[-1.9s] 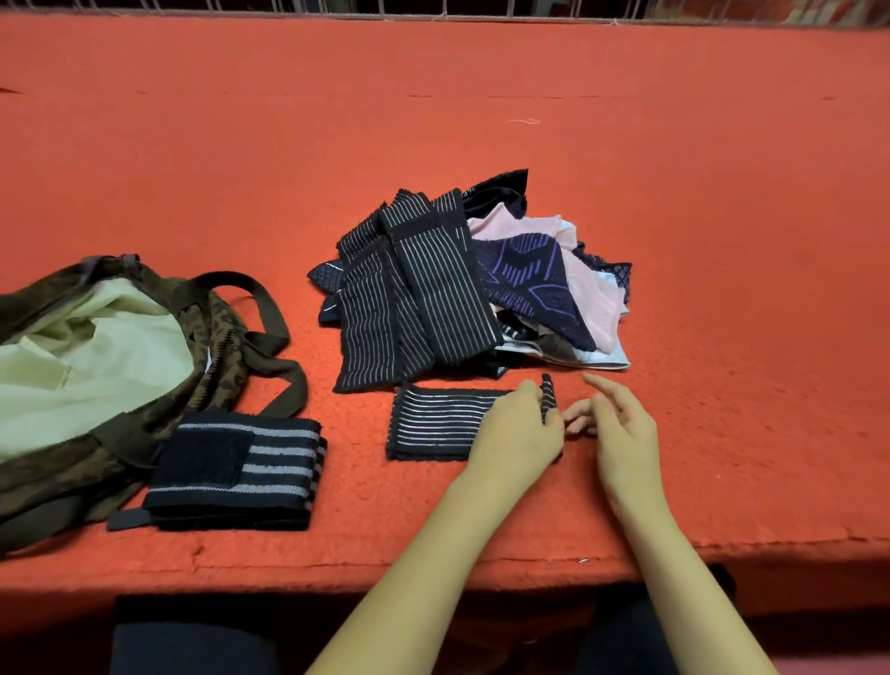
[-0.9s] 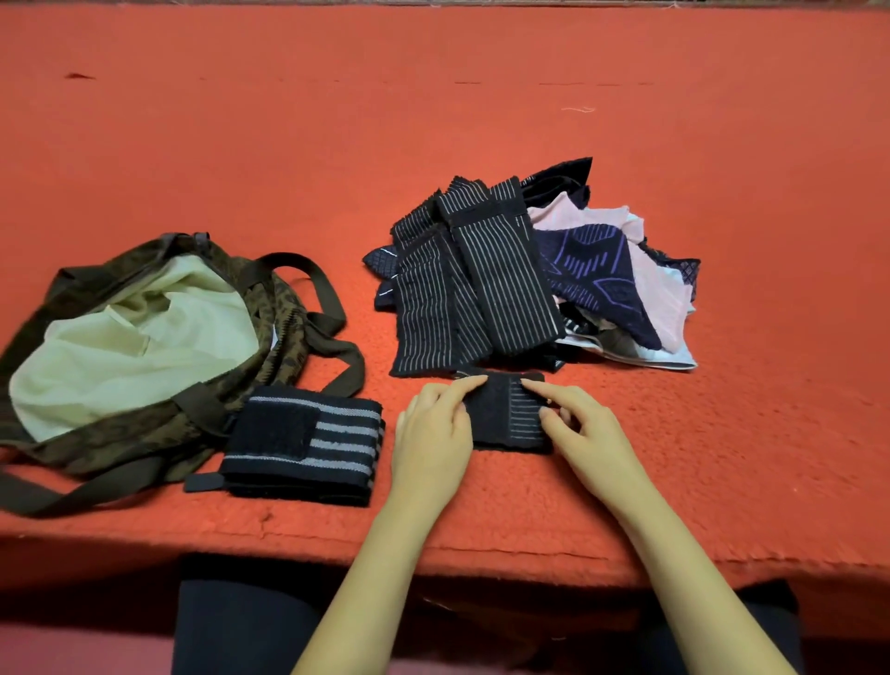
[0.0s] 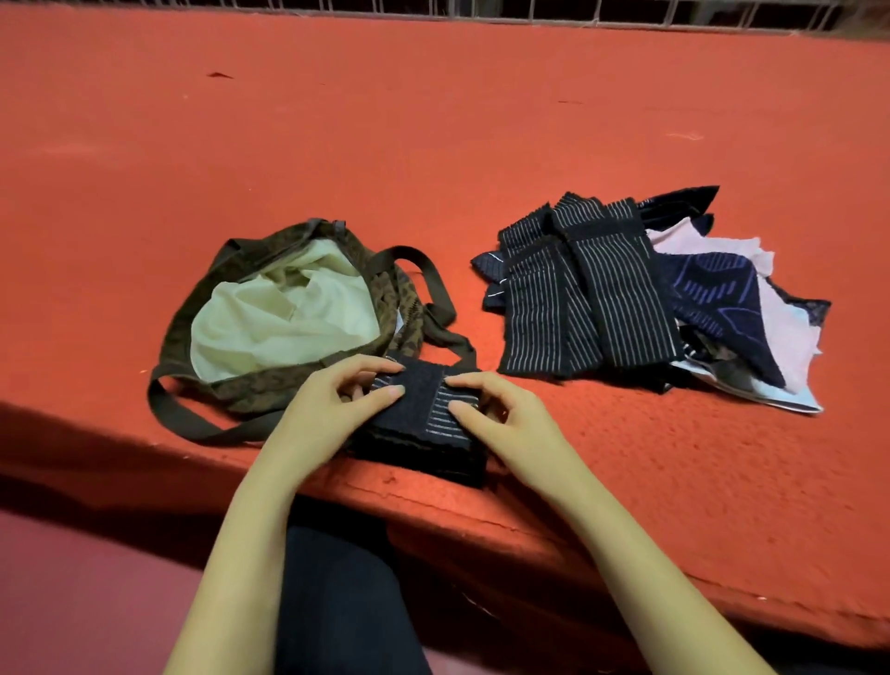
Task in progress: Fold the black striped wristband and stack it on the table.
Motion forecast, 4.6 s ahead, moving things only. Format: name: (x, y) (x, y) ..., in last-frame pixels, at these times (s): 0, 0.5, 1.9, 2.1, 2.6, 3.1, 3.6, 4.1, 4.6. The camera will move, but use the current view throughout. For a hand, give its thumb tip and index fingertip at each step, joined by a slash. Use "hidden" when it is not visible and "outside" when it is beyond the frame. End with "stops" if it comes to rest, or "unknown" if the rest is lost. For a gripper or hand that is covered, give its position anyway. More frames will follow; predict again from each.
black striped wristband: (531, 299) (531, 299) (539, 331) (536, 324) (535, 311) (530, 288) (544, 268) (677, 339) (726, 429)
left hand: (401, 390)/(406, 374) (396, 405)/(405, 375) (523, 225)/(518, 223) (524, 220)/(515, 213) (499, 199)/(493, 197) (522, 120)/(500, 134) (570, 134)/(574, 134) (581, 309)/(589, 313) (589, 381)/(592, 390)
right hand: (450, 406)/(442, 385) (446, 420)/(451, 399) (538, 219)/(548, 222) (537, 204)/(540, 209) (549, 207)/(552, 212) (542, 163)/(543, 173) (584, 211)/(607, 182) (807, 356)/(851, 321) outside

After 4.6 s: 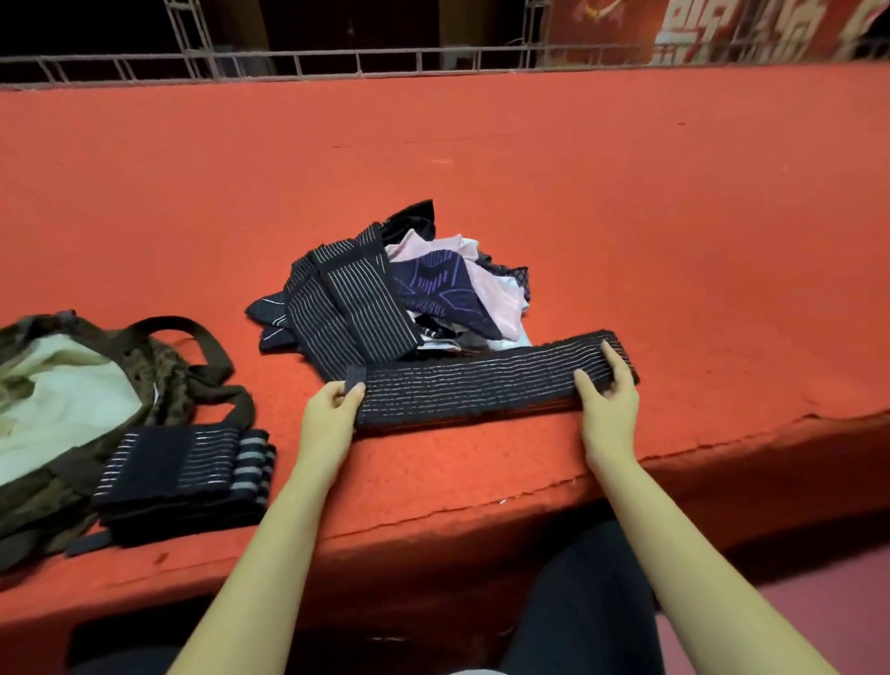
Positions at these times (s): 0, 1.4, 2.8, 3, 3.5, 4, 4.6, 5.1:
black striped wristband: (480, 384) (411, 392) (381, 401) (382, 392) (357, 403) (362, 401) (214, 401) (119, 459)
left hand: (361, 385)/(367, 393) (350, 394)/(357, 407) (450, 380)/(441, 381) (366, 395)/(362, 399) (335, 411)/(322, 399) (366, 407)/(340, 362) (230, 396)/(229, 366) (135, 452)/(136, 421)
right hand: (578, 373)/(599, 343) (380, 419)/(374, 392) (503, 364)/(483, 364) (443, 382)/(435, 368) (398, 400)/(397, 373) (408, 407)/(377, 390) (270, 394)/(253, 375) (194, 448)/(176, 429)

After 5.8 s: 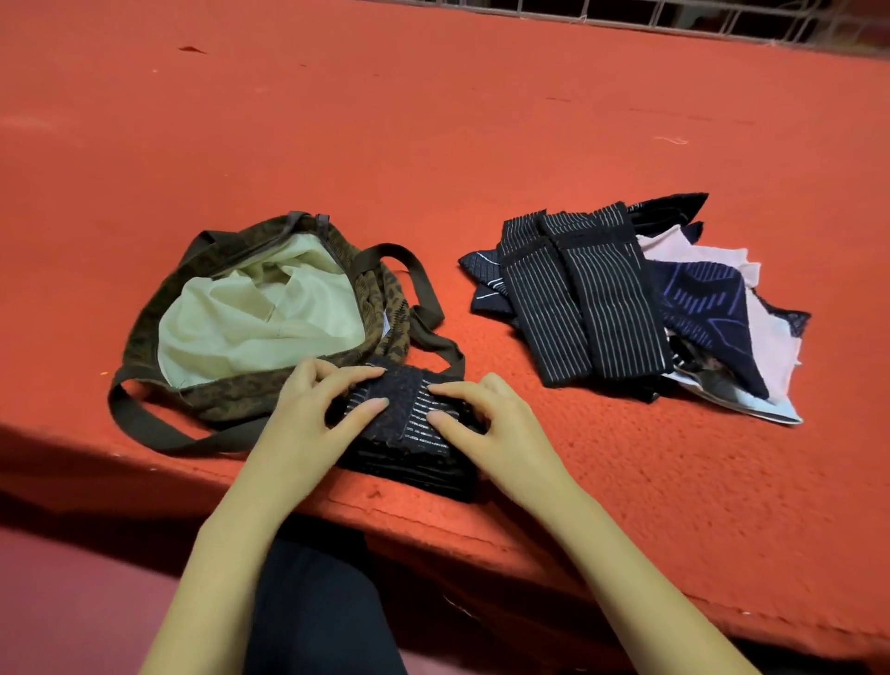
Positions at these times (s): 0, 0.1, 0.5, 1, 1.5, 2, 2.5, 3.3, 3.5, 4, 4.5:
black striped wristband: (540, 302) (540, 302) (540, 302) (540, 302) (538, 299) (544, 254) (574, 266) (794, 384) (803, 441) (758, 469) (681, 445)
left hand: (382, 403)/(388, 369) (373, 386)/(380, 360) (476, 234)/(473, 231) (509, 205)/(506, 201) (520, 213)/(515, 213) (505, 135)/(512, 153) (544, 195)/(551, 175) (584, 330)/(642, 301) (580, 376)/(617, 353) (567, 405)/(585, 375) (559, 405)/(564, 365)
right hand: (430, 414)/(426, 386) (438, 405)/(433, 376) (562, 240)/(555, 241) (551, 191)/(548, 197) (533, 208)/(539, 210) (529, 148)/(530, 151) (564, 212)/(557, 199) (880, 394)/outside outside outside (609, 436)/(593, 387)

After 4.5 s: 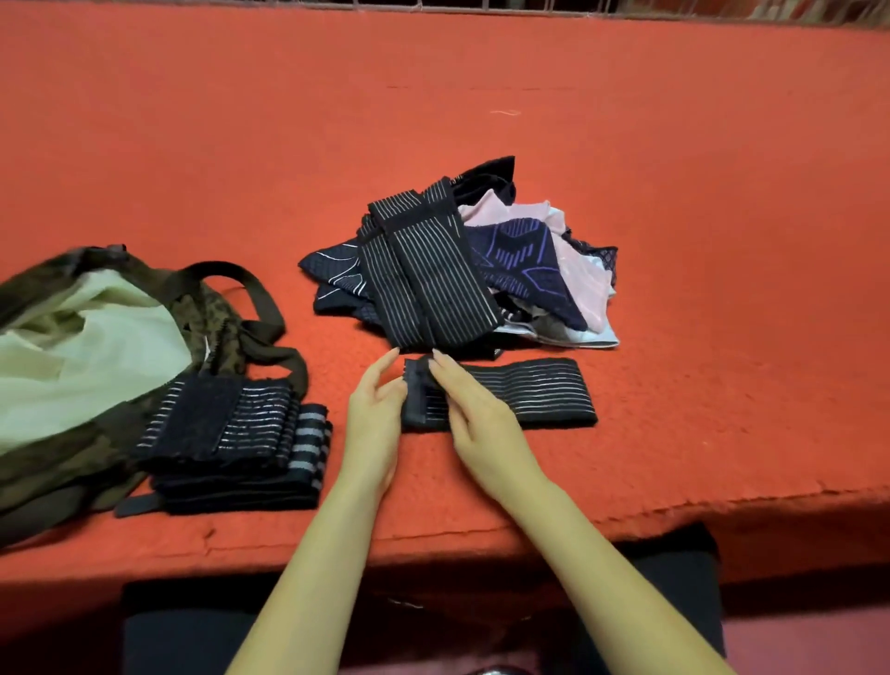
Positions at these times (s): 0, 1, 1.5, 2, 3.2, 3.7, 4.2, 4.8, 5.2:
black striped wristband: (508, 392) (508, 391) (491, 395) (456, 398) (446, 398) (382, 354) (220, 419) (246, 430) (239, 421)
left hand: (407, 386)/(404, 346) (414, 385)/(419, 365) (494, 383)/(501, 368) (513, 374)/(509, 361) (410, 394)/(425, 368) (341, 322)/(363, 304) (167, 397)/(183, 371) (202, 426)/(209, 386) (194, 406)/(201, 374)
right hand: (454, 403)/(431, 360) (459, 396)/(444, 374) (557, 363)/(566, 342) (577, 358)/(560, 351) (473, 396)/(455, 368) (404, 348)/(396, 330) (241, 414)/(227, 403) (276, 434)/(263, 413) (275, 418)/(261, 392)

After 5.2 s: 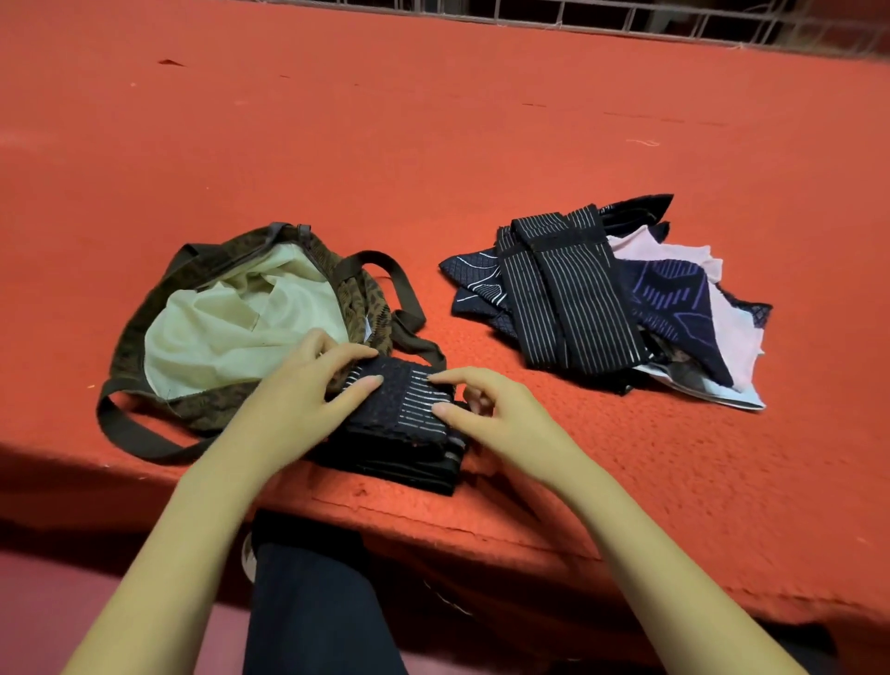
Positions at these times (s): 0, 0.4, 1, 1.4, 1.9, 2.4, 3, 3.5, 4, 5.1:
black striped wristband: (581, 295) (581, 295) (581, 295) (581, 305) (574, 297) (574, 294) (572, 268) (586, 258) (589, 264) (710, 439)
left hand: (375, 379)/(379, 352) (443, 290)/(445, 282) (514, 202)/(507, 204) (533, 220)/(525, 224) (509, 212)/(503, 197) (504, 189)/(501, 194) (485, 202)/(489, 203) (563, 136)/(542, 163) (546, 239)/(579, 212) (553, 384)/(572, 383)
right hand: (436, 405)/(427, 379) (507, 307)/(500, 295) (554, 189)/(549, 193) (542, 216)/(540, 209) (542, 202)/(541, 190) (537, 200)/(534, 198) (563, 159)/(561, 150) (576, 159)/(558, 158) (597, 247)/(585, 235) (847, 461)/(882, 434)

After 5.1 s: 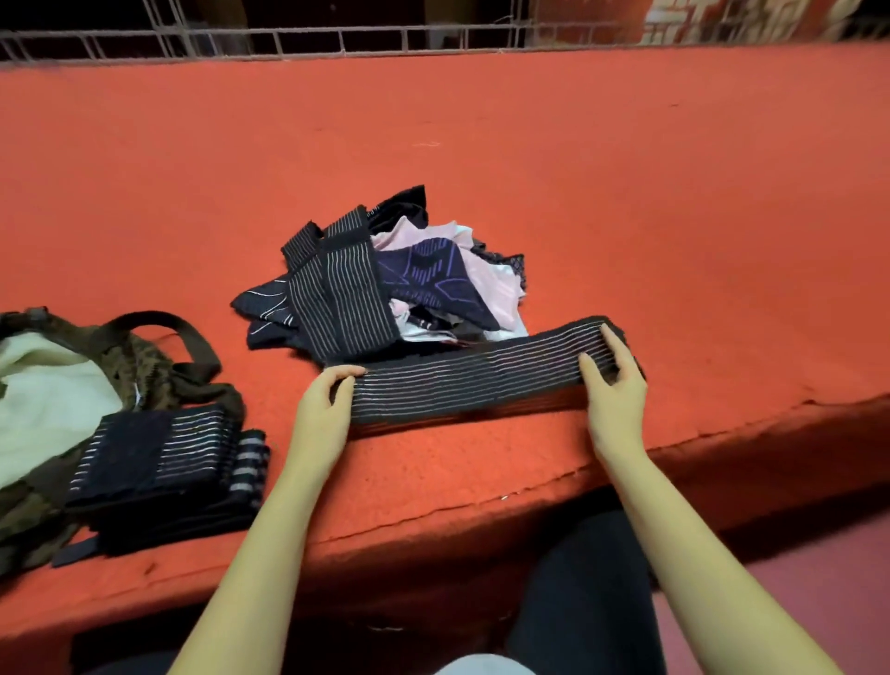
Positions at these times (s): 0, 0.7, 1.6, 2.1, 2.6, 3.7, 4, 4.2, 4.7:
black striped wristband: (480, 379) (432, 399) (409, 401) (411, 404) (409, 406) (368, 411) (373, 407) (375, 403) (259, 373)
left hand: (349, 381)/(366, 374) (330, 397)/(335, 370) (319, 376)/(324, 363) (329, 404)/(334, 376) (456, 373)/(449, 383) (332, 418)/(322, 388) (335, 412)/(332, 371) (353, 405)/(337, 359) (216, 354)/(227, 326)
right hand: (581, 357)/(597, 328) (503, 358)/(523, 293) (349, 434)/(330, 413) (426, 398)/(411, 386) (494, 359)/(482, 347) (391, 400)/(381, 376) (401, 396)/(380, 385) (400, 391)/(380, 381) (295, 362)/(271, 346)

